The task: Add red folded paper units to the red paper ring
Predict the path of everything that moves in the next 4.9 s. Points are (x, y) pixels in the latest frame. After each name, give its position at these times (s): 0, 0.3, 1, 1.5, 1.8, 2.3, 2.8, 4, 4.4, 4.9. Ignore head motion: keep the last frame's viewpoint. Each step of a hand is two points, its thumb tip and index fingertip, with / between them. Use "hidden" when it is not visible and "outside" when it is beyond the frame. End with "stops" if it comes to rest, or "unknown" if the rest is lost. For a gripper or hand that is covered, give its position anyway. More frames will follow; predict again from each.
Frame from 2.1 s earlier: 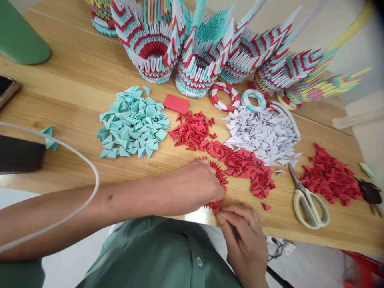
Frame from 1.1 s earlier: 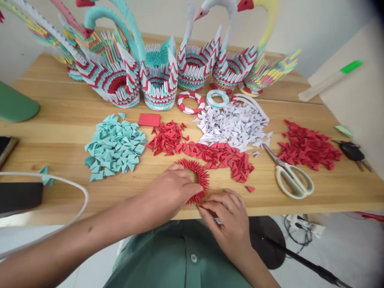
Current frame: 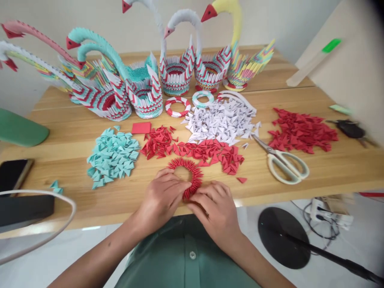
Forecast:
red folded paper unit: (242, 180) (244, 180) (228, 202) (223, 223) (221, 218) (212, 218) (208, 223) (198, 200) (202, 201) (202, 200)
left hand: (185, 187)/(197, 187) (184, 188)/(195, 188) (210, 211)/(219, 209) (218, 218)/(216, 231) (220, 223)/(219, 231) (218, 226)/(209, 232) (202, 229)/(205, 237) (194, 191)/(201, 191) (194, 189)/(199, 190) (198, 188)/(197, 194)
right hand: (192, 198)/(192, 200) (236, 189)/(234, 187) (229, 202)/(227, 201) (223, 224)/(220, 216) (223, 227)/(223, 224) (221, 230)/(212, 220) (217, 227)/(207, 225) (208, 201)/(200, 201) (212, 202)/(205, 201) (211, 202)/(205, 204)

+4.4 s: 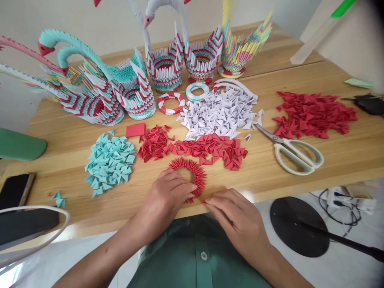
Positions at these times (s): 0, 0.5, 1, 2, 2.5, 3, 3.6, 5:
spiky red paper ring: (185, 178) (187, 179) (184, 180) (176, 181) (176, 179) (178, 180) (176, 178) (173, 175)
red folded paper unit: (203, 202) (202, 201) (207, 202) (210, 203) (214, 200) (213, 200) (208, 201) hidden
left hand: (192, 191)/(198, 192) (196, 189)/(196, 196) (196, 186)/(196, 194) (191, 184)/(188, 197) (194, 190)/(186, 200) (197, 190)/(189, 198) (192, 184)/(187, 198) (187, 181)/(186, 196)
right hand: (212, 203)/(205, 203) (211, 203)/(205, 206) (212, 204)/(212, 210) (208, 201)/(214, 206) (215, 200)/(218, 205) (214, 200)/(216, 205) (209, 204)/(208, 207) (200, 198)/(200, 202)

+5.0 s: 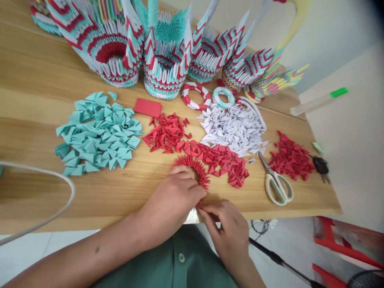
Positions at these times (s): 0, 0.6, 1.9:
spiky red paper ring: (190, 180) (194, 185) (196, 186)
left hand: (205, 191)/(196, 205) (203, 192)/(202, 202) (202, 194)/(204, 196)
right hand: (203, 208)/(204, 212) (203, 205)/(205, 211) (216, 206)/(212, 203)

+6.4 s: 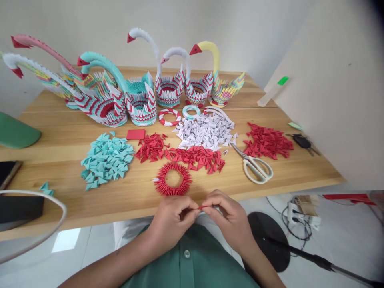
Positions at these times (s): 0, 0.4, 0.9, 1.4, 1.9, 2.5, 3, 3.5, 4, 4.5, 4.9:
red folded paper unit: (202, 208) (203, 211) (205, 228) (202, 227) (197, 215) (193, 207) (187, 199) (186, 198) (188, 197) (201, 192) (201, 191)
left hand: (197, 209)/(197, 217) (194, 209)/(196, 218) (205, 234)/(206, 220) (197, 223)/(196, 231) (193, 215)/(193, 219) (181, 198)/(183, 200) (180, 188)/(181, 193) (182, 189)/(181, 194) (182, 186)/(182, 190) stops
right hand: (204, 206)/(204, 208) (203, 205)/(203, 204) (208, 223)/(204, 209) (207, 226)/(200, 221) (200, 214)/(196, 215) (199, 208)/(195, 209) (194, 200)/(188, 202) (192, 200)/(187, 202) (193, 200)/(190, 202) (201, 193)/(199, 186) (201, 192)/(200, 192)

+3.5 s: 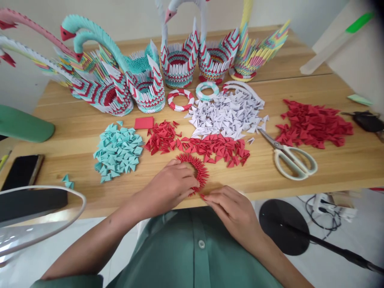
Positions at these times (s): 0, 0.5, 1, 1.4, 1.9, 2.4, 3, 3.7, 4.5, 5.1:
red folded paper unit: (202, 196) (204, 195) (220, 190) (220, 190) (225, 188) (228, 186) (215, 192) (207, 192) stops
right hand: (210, 199)/(203, 201) (211, 198)/(207, 201) (221, 192)/(218, 184) (220, 191)/(219, 190) (228, 188)/(227, 188) (226, 189)/(228, 185) (217, 193)/(214, 191) (216, 193)/(210, 195) (214, 194)/(212, 198) (211, 194)/(214, 199)

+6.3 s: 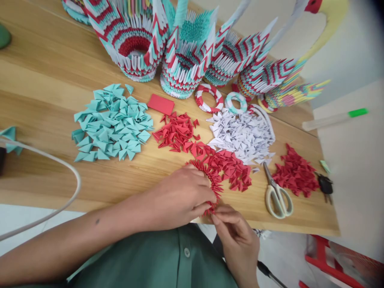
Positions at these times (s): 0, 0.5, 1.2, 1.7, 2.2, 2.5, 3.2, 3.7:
spiky red paper ring: (203, 185) (203, 186) (209, 186) (209, 188) (205, 190) (210, 189) (205, 193) (205, 193)
red folded paper unit: hidden hidden hidden hidden hidden hidden (241, 192) (256, 201)
left hand: (213, 203)/(206, 211) (214, 203)/(205, 211) (217, 201)/(209, 209) (215, 198)/(212, 204) (206, 210)/(205, 202) (207, 206)/(211, 207) (179, 246)/(205, 257) (251, 221)/(260, 228)
right hand: (214, 217)/(216, 222) (211, 212)/(215, 214) (208, 205)/(215, 209) (220, 209)/(220, 202) (251, 216)/(246, 208) (253, 204)/(249, 195) (243, 197)/(238, 187) (259, 206)/(255, 198)

